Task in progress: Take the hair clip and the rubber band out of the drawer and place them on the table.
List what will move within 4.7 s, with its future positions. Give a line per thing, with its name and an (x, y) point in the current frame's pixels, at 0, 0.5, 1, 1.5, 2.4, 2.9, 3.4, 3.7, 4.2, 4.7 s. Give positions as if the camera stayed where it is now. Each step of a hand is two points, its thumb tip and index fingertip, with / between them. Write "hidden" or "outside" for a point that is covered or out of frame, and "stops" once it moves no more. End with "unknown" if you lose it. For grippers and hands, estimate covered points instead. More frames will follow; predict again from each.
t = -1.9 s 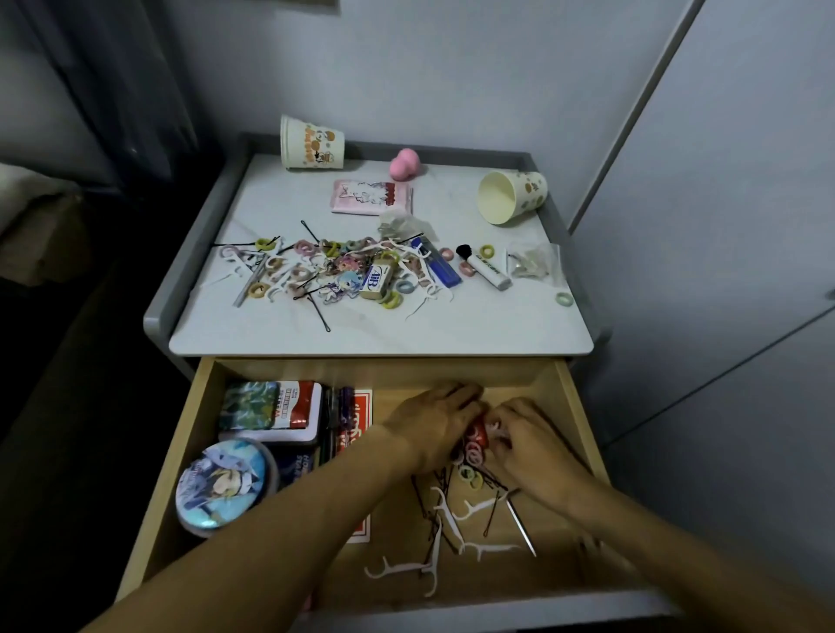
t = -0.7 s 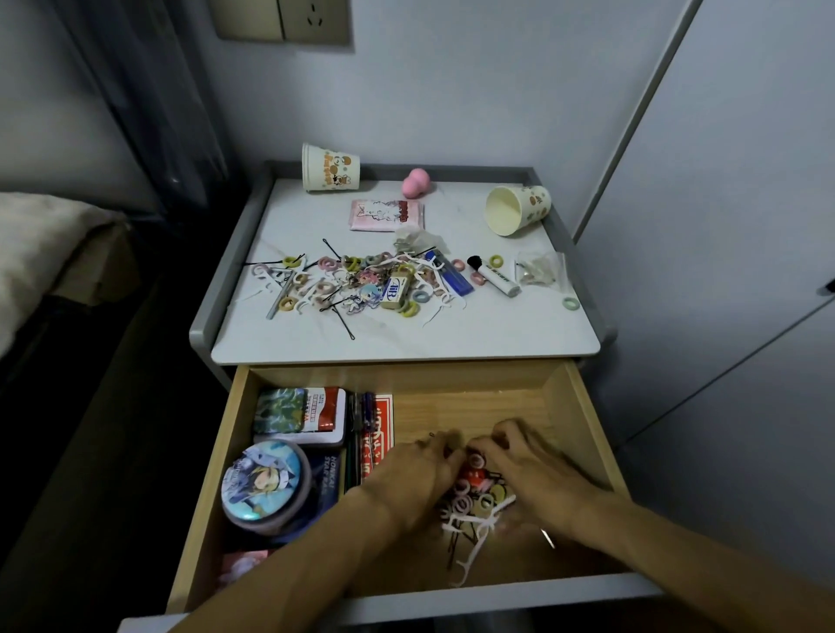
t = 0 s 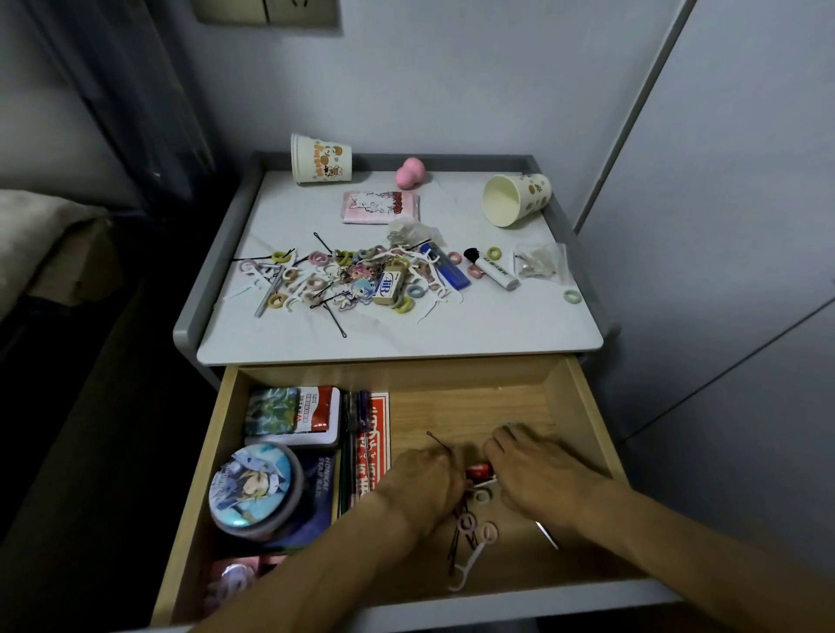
red lighter: (479, 472) (458, 429) (440, 390) (359, 279) (329, 259) (315, 266) stops
bunch of floss picks, hair clips and bands: (461, 493) (449, 446) (429, 422) (352, 320) (325, 278) (300, 290) stops
bunch of hair bands and floss picks: (488, 486) (489, 485) (475, 469) (483, 357) (476, 267) (471, 278) stops
bunch of black hair clips with a floss pick: hidden (457, 529) (457, 529) (457, 529) (457, 529) (457, 529) (469, 521) (470, 533) (443, 500) (441, 476)
bunch of hair bands, clips and a metal rod: hidden hidden hidden (513, 477) (513, 477) (513, 477) (513, 477) (514, 473) (499, 478) (496, 472)
left hand: (453, 473)/(464, 452) (441, 466)/(457, 418) (432, 426)/(437, 431) (360, 329)/(368, 324) (314, 275)/(306, 237) (390, 328)/(402, 281) (477, 553)/(458, 463) (474, 556)/(484, 442) (442, 492)/(479, 428) (428, 513)/(446, 426)
right hand: (491, 467)/(479, 446) (494, 493)/(470, 456) (480, 462)/(477, 443) (466, 344)/(468, 346) (475, 265)/(473, 244) (475, 368)/(469, 347) (546, 482)/(542, 476) (536, 475)/(517, 464) (523, 529)/(536, 464) (526, 453)/(512, 432)

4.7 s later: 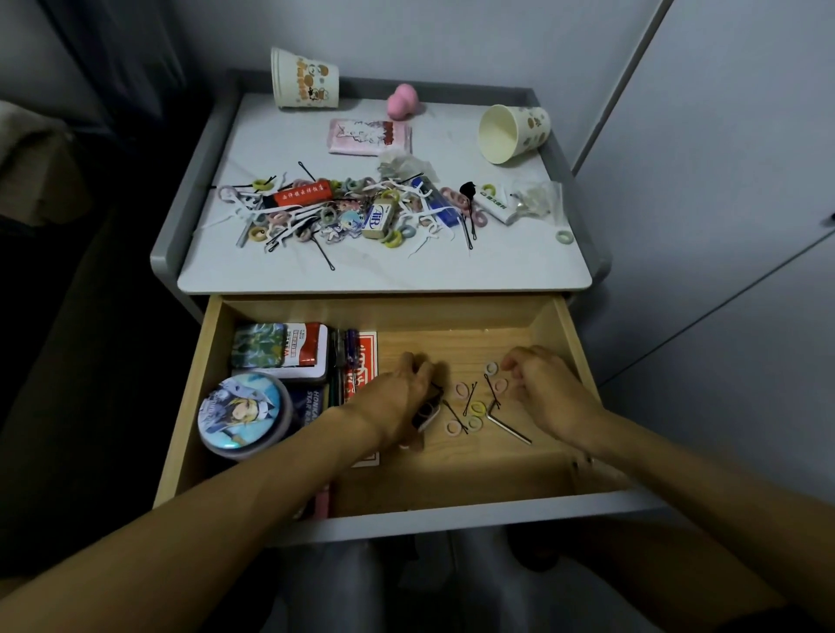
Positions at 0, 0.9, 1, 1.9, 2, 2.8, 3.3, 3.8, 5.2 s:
bunch of black hair clips with a floss pick: (428, 409) (437, 408) (442, 408) (449, 413) (450, 413) (458, 390) (445, 391) (424, 380) (277, 235)
bunch of hair bands, clips and a metal rod: (480, 407) (483, 410) (483, 410) (485, 408) (486, 409) (478, 391) (469, 387) (468, 385) (409, 248)
left hand: (414, 443)/(433, 364) (430, 432)/(430, 368) (431, 414)/(441, 373) (444, 427)/(442, 386) (450, 438)/(445, 387) (450, 404)/(459, 377) (430, 409)/(442, 395) (428, 396)/(432, 386) (276, 258)/(272, 259)
right hand: (510, 389)/(498, 370) (492, 436)/(497, 384) (493, 448)/(491, 395) (494, 424)/(511, 386) (489, 434)/(511, 392) (483, 402)/(478, 388) (495, 395)/(466, 370) (491, 384)/(477, 374) (414, 249)/(406, 246)

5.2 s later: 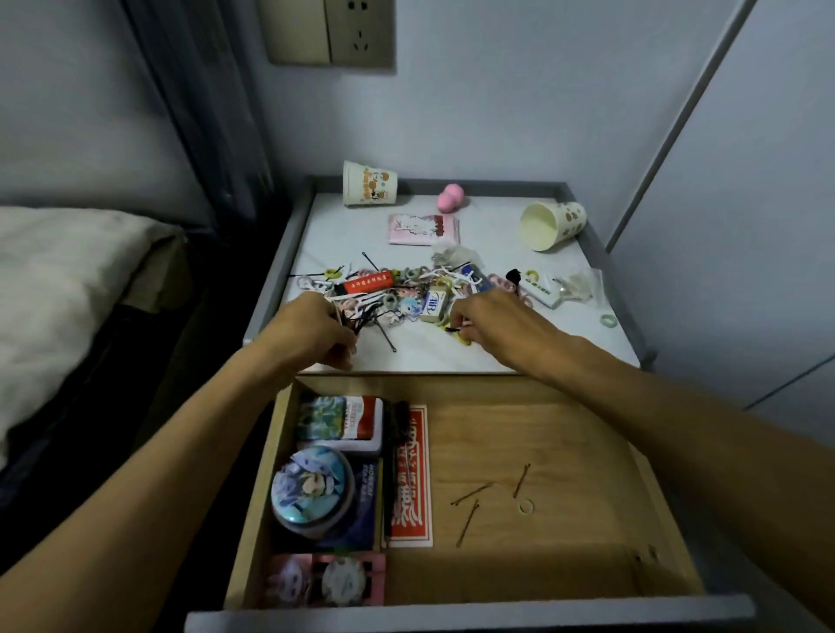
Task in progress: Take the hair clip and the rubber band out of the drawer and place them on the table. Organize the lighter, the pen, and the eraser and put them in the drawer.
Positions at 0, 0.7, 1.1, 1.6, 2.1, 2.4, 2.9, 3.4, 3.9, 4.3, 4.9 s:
red lighter: (367, 283) (367, 283) (367, 283) (367, 283) (367, 283) (367, 283) (367, 283) (367, 283) (367, 283) (366, 282) (387, 258)
bunch of black hair clips with a floss pick: (350, 322) (317, 297) (312, 314) (312, 314) (312, 314) (312, 314) (312, 314) (312, 314) hidden hidden hidden
pair of black hair clips: (470, 509) (470, 509) (470, 509) (471, 510) (477, 498) (491, 494) (470, 421) (445, 330) (314, 309) hidden hidden
hair clip with a pale rubber band: (523, 492) (523, 492) (523, 492) (523, 488) (532, 494) (530, 493) (529, 463) (529, 317) (469, 303) hidden hidden
left hand: (346, 342)/(344, 343) (325, 310)/(310, 284) (405, 331)/(415, 317) (472, 507)/(471, 487) (467, 484)/(473, 478) (475, 485)/(485, 477) (477, 487)/(484, 483) (444, 327)/(445, 327) (320, 306)/(312, 299) (297, 301)/(294, 286) (330, 299)/(324, 288)
right hand: (467, 333)/(459, 329) (483, 310)/(464, 298) (499, 455)/(489, 435) (519, 503)/(512, 491) (532, 496)/(530, 488) (528, 484)/(521, 471) (528, 459)/(525, 462) (527, 322)/(523, 315) (469, 303)/(462, 292) (397, 309)/(394, 283) (385, 258)/(388, 250)

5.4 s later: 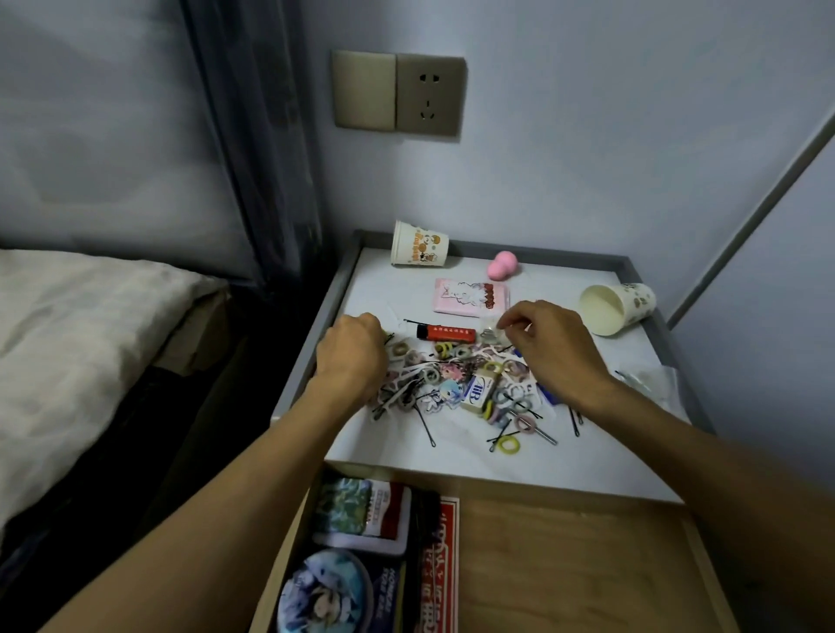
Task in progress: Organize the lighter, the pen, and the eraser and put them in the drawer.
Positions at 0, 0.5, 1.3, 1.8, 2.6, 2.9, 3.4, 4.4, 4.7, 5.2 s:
red lighter: (447, 333) (447, 333) (447, 333) (447, 333) (447, 333) (447, 333) (447, 333) (456, 333) (454, 333) (479, 297)
blue lighter: (549, 393) (549, 393) (549, 393) (549, 393) (549, 393) (549, 393) (549, 393) (531, 350) (555, 341) (560, 317)
white lighter: (597, 384) (597, 384) (597, 384) (597, 384) (597, 384) (586, 377) (569, 365) (546, 359) (562, 354) (594, 349)
eraser in printed sleeve: (481, 392) (480, 387) (591, 363) (601, 422) hidden hidden (607, 432) stops
left hand: (360, 339)/(361, 339) (391, 291)/(389, 287) (435, 358)/(453, 374) (448, 367)/(465, 380) (434, 373)/(449, 383) (435, 380)/(445, 378) (442, 379)/(439, 364) (440, 319)/(432, 303) (430, 324)/(429, 312) (466, 291)/(458, 289)
right hand: (512, 321)/(500, 321) (474, 403)/(475, 357) (571, 374)/(577, 345) (565, 391)/(568, 374) (529, 400)/(521, 379) (542, 375)/(546, 363) (572, 368)/(580, 357) (539, 365)/(555, 353) (556, 357)/(564, 354) (553, 340)/(549, 336)

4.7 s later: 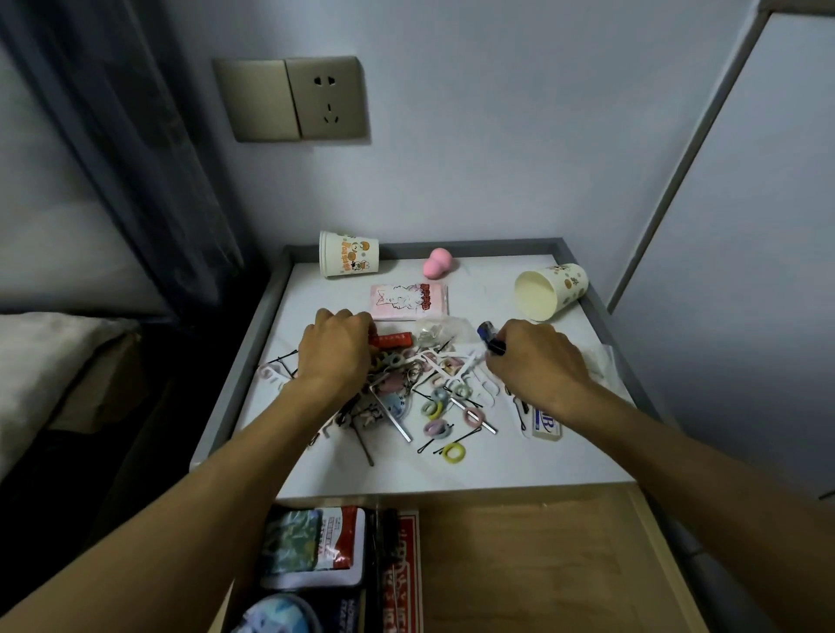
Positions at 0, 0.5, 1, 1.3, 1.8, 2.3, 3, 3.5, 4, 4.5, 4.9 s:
red lighter: (391, 341) (393, 304) (398, 556) (364, 517) (364, 523) (396, 555) (340, 542) (317, 538) (267, 517) (287, 523) (322, 589)
blue lighter: (488, 335) (469, 321) (395, 599) (383, 596) outside (422, 599) (416, 604) (408, 577) (410, 552) (404, 556) (395, 575)
white lighter: (498, 347) (511, 344) (488, 604) (468, 592) (446, 587) (421, 620) (359, 612) (335, 567) (283, 577) (303, 587) (332, 605)
left hand: (364, 335)/(363, 322) (377, 300)/(370, 298) (392, 490)/(409, 553) (411, 479)/(430, 513) (418, 521)/(408, 528) (473, 628)/(430, 557) (395, 586)/(386, 564) (365, 573)/(353, 546) (300, 547)/(300, 521) (311, 553)/(324, 529) (325, 503)/(353, 547)
right hand: (493, 351)/(502, 346) (469, 339)/(466, 335) (424, 524)/(408, 526) (421, 505)/(410, 516) (444, 520)/(420, 527) (447, 513)/(431, 544) (452, 503)/(432, 534) (409, 564)/(399, 577) (407, 547)/(417, 557) (404, 546)/(417, 559) (362, 553)/(366, 579)

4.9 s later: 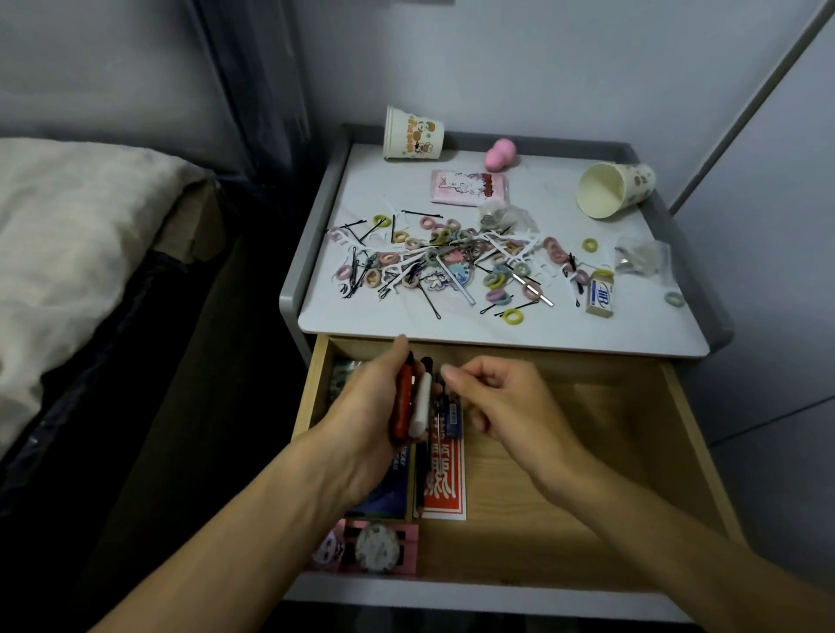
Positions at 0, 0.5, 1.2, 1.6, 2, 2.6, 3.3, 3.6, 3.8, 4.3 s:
red lighter: (403, 398) (446, 427) (460, 400) (476, 410) (473, 402) stops
white lighter: (421, 399) (423, 407) (426, 418) (412, 396) (406, 387) (410, 375) (451, 416) (501, 407) (496, 409) (489, 407)
left hand: (409, 333)/(431, 370) (459, 360)/(453, 377) (451, 371)/(451, 390) (421, 364)/(434, 352) (408, 376)/(397, 347) (423, 388)/(433, 367) (451, 396)/(451, 403) (377, 368)/(371, 374) (357, 382)/(353, 374) (361, 389)/(357, 373)
right hand: (443, 370)/(444, 392) (431, 406)/(440, 414) (463, 381)/(442, 386) (469, 402)/(463, 400) (466, 401)/(476, 394) (466, 403)/(481, 398) (457, 403)/(443, 407) (501, 394)/(496, 398) (493, 395)/(495, 398) (485, 394)/(495, 399)

